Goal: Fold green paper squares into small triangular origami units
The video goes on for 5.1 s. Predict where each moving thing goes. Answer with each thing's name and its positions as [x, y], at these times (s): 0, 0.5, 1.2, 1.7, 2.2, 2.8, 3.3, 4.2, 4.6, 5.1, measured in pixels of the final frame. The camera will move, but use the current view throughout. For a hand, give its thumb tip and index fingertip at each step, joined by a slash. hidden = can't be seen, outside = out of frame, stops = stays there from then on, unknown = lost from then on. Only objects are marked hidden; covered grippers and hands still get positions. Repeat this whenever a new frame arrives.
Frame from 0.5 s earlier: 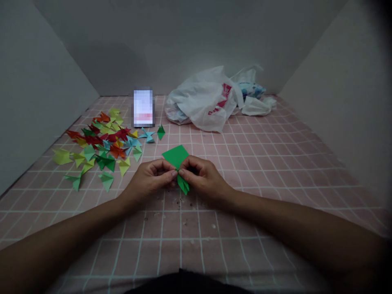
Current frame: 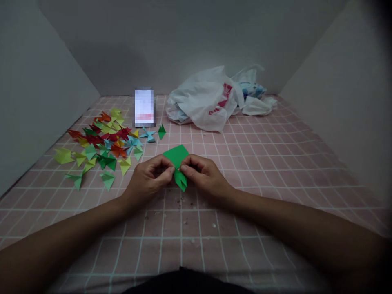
green folded origami paper: [180, 179] [179, 166] [183, 168] [180, 172] [175, 165] [176, 169] [175, 175] stops
left hand: [174, 169]/[172, 173] [169, 168]/[166, 171] [180, 174]/[171, 173] [173, 179]/[171, 177] [170, 170]/[165, 164] [178, 174]/[174, 164] [176, 168]/[176, 175] [180, 169]/[176, 176] [179, 171]/[177, 177] [177, 169]/[174, 174]
right hand: [179, 167]/[184, 173] [182, 171]/[183, 165] [186, 173]/[184, 166] [183, 176]/[180, 172] [187, 163]/[188, 160] [180, 170]/[183, 175] [179, 168]/[182, 173] [177, 170]/[182, 173] [178, 171]/[183, 174] [174, 172]/[181, 177]

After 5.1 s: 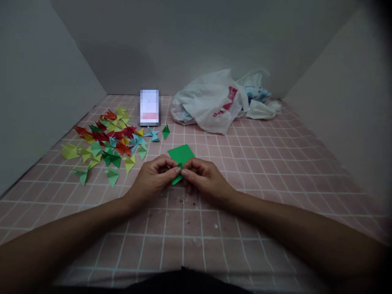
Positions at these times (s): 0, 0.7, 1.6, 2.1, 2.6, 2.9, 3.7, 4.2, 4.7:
green folded origami paper: [178, 176] [175, 175] [181, 169] [183, 167] [183, 163] [184, 166] [185, 166] [184, 168] [183, 169]
left hand: [182, 169]/[178, 173] [178, 167]/[177, 159] [178, 170]/[176, 167] [182, 168]/[180, 164] [178, 170]/[178, 168] [180, 169]/[180, 165] [180, 173]/[176, 157] [178, 172]/[174, 158] [178, 171]/[177, 161]
right hand: [178, 171]/[185, 177] [177, 177]/[182, 177] [186, 173]/[186, 171] [185, 165]/[189, 165] [188, 160]/[189, 165] [187, 162]/[193, 171] [184, 164]/[189, 168] [183, 167]/[186, 167] [184, 169]/[187, 168]

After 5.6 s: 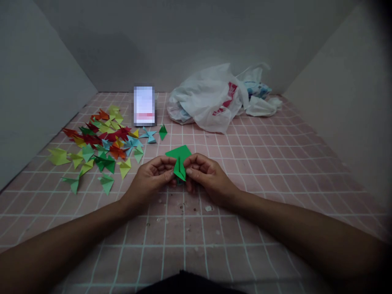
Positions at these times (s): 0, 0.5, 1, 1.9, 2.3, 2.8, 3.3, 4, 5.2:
green folded origami paper: [179, 169] [179, 174] [181, 177] [182, 176] [182, 176] [180, 182] [180, 184] [181, 186] [181, 190]
left hand: [178, 173]/[175, 164] [172, 175]/[175, 179] [172, 174]/[174, 174] [172, 174]/[175, 171] [174, 174]/[177, 173] [173, 179]/[177, 183] [175, 180]/[175, 183] [175, 182]/[182, 184] [178, 184]/[182, 186]
right hand: [184, 171]/[186, 168] [183, 176]/[185, 173] [183, 176]/[184, 176] [182, 176]/[184, 176] [182, 176]/[184, 177] [192, 182]/[184, 184] [192, 183]/[184, 186] [189, 182]/[184, 186] [180, 183]/[188, 180]

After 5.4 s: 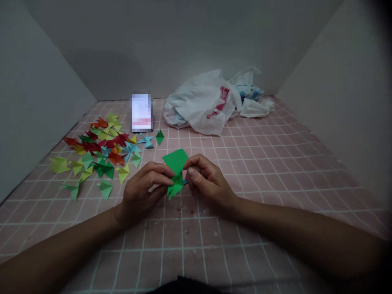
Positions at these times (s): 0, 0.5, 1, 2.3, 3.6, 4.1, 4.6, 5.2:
green folded origami paper: [176, 185] [178, 194] [172, 184] [179, 189] [181, 179] [177, 176] [176, 180] [178, 181]
left hand: [172, 183]/[172, 186] [173, 188]/[177, 192] [175, 184]/[173, 174] [183, 188]/[177, 192] [184, 186]/[179, 192] [181, 180]/[173, 192] [175, 174]/[175, 184] [178, 177]/[174, 188]
right hand: [186, 170]/[186, 173] [175, 184]/[179, 180] [176, 183]/[184, 183] [177, 179]/[186, 183] [182, 170]/[191, 179] [179, 171]/[185, 179] [177, 177]/[186, 181] [179, 177]/[188, 180]

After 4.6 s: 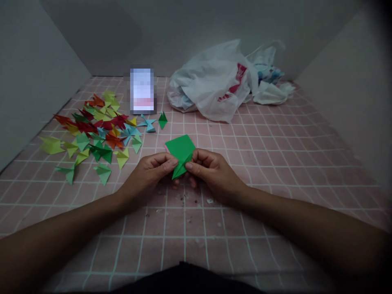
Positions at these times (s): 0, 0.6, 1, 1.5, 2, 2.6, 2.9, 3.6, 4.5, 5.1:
green folded origami paper: [181, 167] [183, 169] [183, 169] [183, 169] [187, 161] [185, 164] [185, 164] [186, 165] [186, 164] [182, 168]
left hand: [180, 161]/[180, 172] [183, 164]/[178, 176] [182, 165]/[178, 175] [182, 168]/[176, 161] [179, 168]/[179, 164] [178, 167]/[180, 164] [179, 167]/[182, 167] [177, 167]/[178, 172] [179, 167]/[181, 173] [179, 159]/[178, 168]
right hand: [182, 165]/[192, 170] [184, 165]/[194, 168] [184, 165]/[194, 168] [184, 164]/[193, 167] [184, 168]/[189, 171] [187, 168]/[191, 176] [186, 169]/[191, 178] [184, 171]/[193, 177] [185, 170]/[194, 176] [184, 167]/[194, 171]

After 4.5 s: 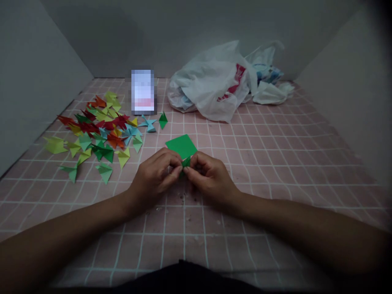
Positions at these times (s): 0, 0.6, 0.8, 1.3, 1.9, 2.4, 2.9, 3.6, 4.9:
green folded origami paper: [186, 163] [182, 167] [183, 167] [183, 168] [185, 176] [187, 171] [187, 163] [181, 155] [181, 169]
left hand: [179, 166]/[180, 172] [179, 158]/[178, 167] [182, 161]/[178, 170] [183, 163]/[179, 171] [186, 172]/[181, 179] [189, 172]/[178, 183] [186, 171]/[178, 182] [179, 160]/[176, 149] [182, 164]/[178, 167]
right hand: [184, 169]/[193, 175] [184, 166]/[193, 169] [184, 166]/[193, 170] [183, 167]/[192, 171] [184, 163]/[192, 172] [187, 159]/[195, 168] [182, 161]/[189, 165] [186, 156]/[191, 164] [182, 163]/[190, 171]

